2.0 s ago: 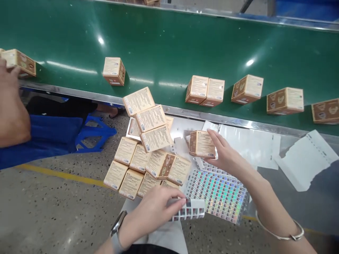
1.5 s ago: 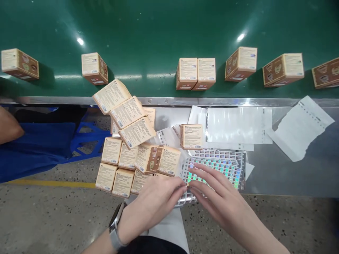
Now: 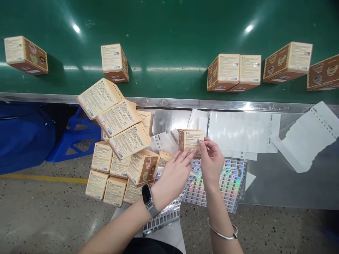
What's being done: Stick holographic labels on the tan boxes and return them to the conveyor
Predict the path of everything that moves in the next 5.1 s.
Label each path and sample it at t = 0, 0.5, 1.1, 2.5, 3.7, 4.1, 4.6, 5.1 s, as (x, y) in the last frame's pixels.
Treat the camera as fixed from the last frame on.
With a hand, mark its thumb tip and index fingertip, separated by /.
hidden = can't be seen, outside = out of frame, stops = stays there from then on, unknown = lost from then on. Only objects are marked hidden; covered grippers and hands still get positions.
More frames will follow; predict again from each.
tan box: (191, 142) (191, 142) (183, 93) (234, 119) stops
holographic label sheet: (167, 214) (168, 210) (133, 240) (158, 229) (153, 228) (151, 226) (147, 219) (148, 219)
left hand: (186, 170)/(188, 167) (187, 170)/(188, 170) (129, 217)/(129, 228) (157, 226)/(157, 223) (160, 219)/(155, 221) (158, 209)/(150, 214) (159, 200)/(153, 202) (159, 199)/(153, 201)
right hand: (201, 142)/(200, 145) (205, 141)/(213, 130) (190, 107)/(196, 81) (159, 231)/(158, 209) (167, 223)/(164, 220) (167, 218)/(160, 216) (176, 172)/(176, 173) (174, 170)/(174, 171)

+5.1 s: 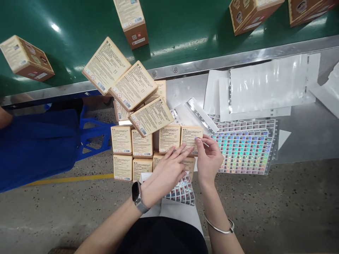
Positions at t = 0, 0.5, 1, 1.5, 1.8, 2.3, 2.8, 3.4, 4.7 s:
holographic label sheet: (180, 191) (185, 186) (192, 203) (173, 218) (168, 198) (166, 197) (178, 206) (164, 210) (155, 195)
left hand: (187, 172)/(181, 175) (193, 175)/(189, 179) (192, 196)/(189, 199) (182, 204)/(177, 205) (176, 197)/(171, 199) (176, 196)/(172, 199) (182, 207)/(178, 208) (163, 204)/(160, 207) (157, 196)/(154, 200)
right hand: (199, 140)/(198, 142) (207, 155)/(204, 150) (206, 200)/(198, 195) (203, 181)/(201, 182) (194, 168)/(193, 167) (192, 167)/(192, 167) (205, 181)/(206, 175) (174, 209)/(170, 207) (171, 166)/(174, 169)

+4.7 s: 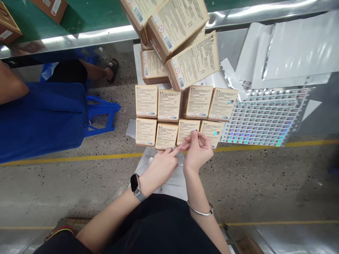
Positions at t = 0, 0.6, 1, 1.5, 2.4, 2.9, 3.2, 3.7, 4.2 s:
holographic label sheet: (172, 162) (189, 167) (194, 160) (198, 152) (197, 142) (191, 145) (191, 145) (194, 144) (191, 155)
left hand: (175, 163)/(171, 167) (188, 163)/(185, 165) (192, 158)/(182, 163) (196, 152)/(187, 154) (192, 139)/(184, 143) (189, 140)/(186, 142) (190, 140)/(187, 143) (196, 138)/(192, 141) (192, 146)/(190, 151)
right hand: (196, 129)/(196, 135) (193, 161)/(194, 154) (204, 159)/(196, 155) (207, 148)/(208, 154) (221, 125)/(217, 130) (205, 97)/(206, 103) (204, 98)/(205, 104) (209, 105)/(207, 104) (208, 144)/(200, 144)

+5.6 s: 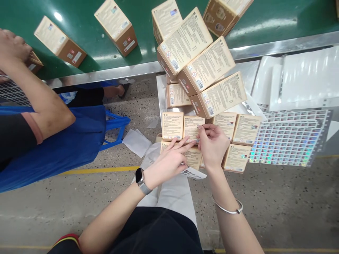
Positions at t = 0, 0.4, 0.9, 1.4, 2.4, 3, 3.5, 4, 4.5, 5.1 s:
holographic label sheet: (192, 173) (193, 172) (180, 170) (179, 168) (175, 167) (175, 173) (181, 186) (176, 188) (174, 188) (187, 188)
left hand: (185, 166)/(184, 171) (193, 169)/(193, 171) (178, 164)/(178, 169) (173, 159)/(172, 164) (171, 158)/(173, 164) (178, 169)/(179, 170) (179, 176)/(175, 182) (177, 185)/(174, 191) (176, 185)/(172, 191) (182, 186)/(180, 190)
right hand: (200, 125)/(205, 126) (197, 162)/(194, 156) (189, 166)/(183, 167) (184, 123)/(186, 125) (180, 122)/(187, 123) (180, 170)/(176, 162) (198, 168)/(196, 170) (198, 158)/(199, 160) (198, 157)/(197, 158) (202, 167)/(205, 166)

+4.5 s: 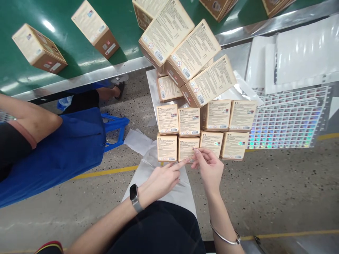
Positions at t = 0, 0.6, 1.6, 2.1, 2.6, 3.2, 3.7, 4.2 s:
holographic label sheet: (175, 182) (187, 181) (169, 179) (160, 176) (159, 175) (185, 183) (229, 250) hidden
row of four tan boxes: (202, 147) (202, 147) (202, 147) (202, 147) (202, 147) (194, 150) (269, 184) hidden
left hand: (177, 179)/(174, 185) (181, 179)/(180, 183) (165, 176)/(167, 181) (166, 177)/(164, 182) (165, 176)/(162, 183) (168, 168)/(168, 171) (234, 242)/(210, 213) unknown
right hand: (195, 149)/(195, 151) (199, 159)/(203, 157) (178, 151)/(179, 153) (174, 148)/(176, 151) (179, 145)/(185, 150) (212, 154)/(228, 142) (283, 181)/(297, 161) unknown

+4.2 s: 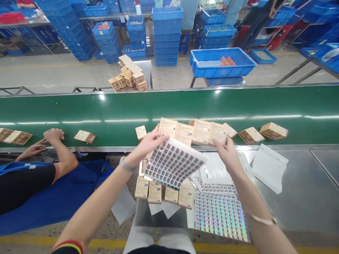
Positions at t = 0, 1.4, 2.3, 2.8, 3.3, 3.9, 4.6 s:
holographic label sheet: (174, 163) (148, 221) (141, 213) (107, 192) (78, 173) (143, 172) (147, 215)
row of four tan boxes: (192, 132) (179, 117) stops
row of four tan boxes: (164, 193) (164, 189) (162, 159) (159, 134) (157, 118) stops
row of three tan boxes: (157, 161) (157, 161) (157, 161) (157, 161) (157, 161) (157, 162) (161, 185)
left hand: (170, 135)/(167, 146) (143, 191)/(142, 201) (124, 192)/(122, 203) unknown
right hand: (213, 138)/(217, 134) (177, 193)/(187, 188) (184, 165)/(200, 150) unknown

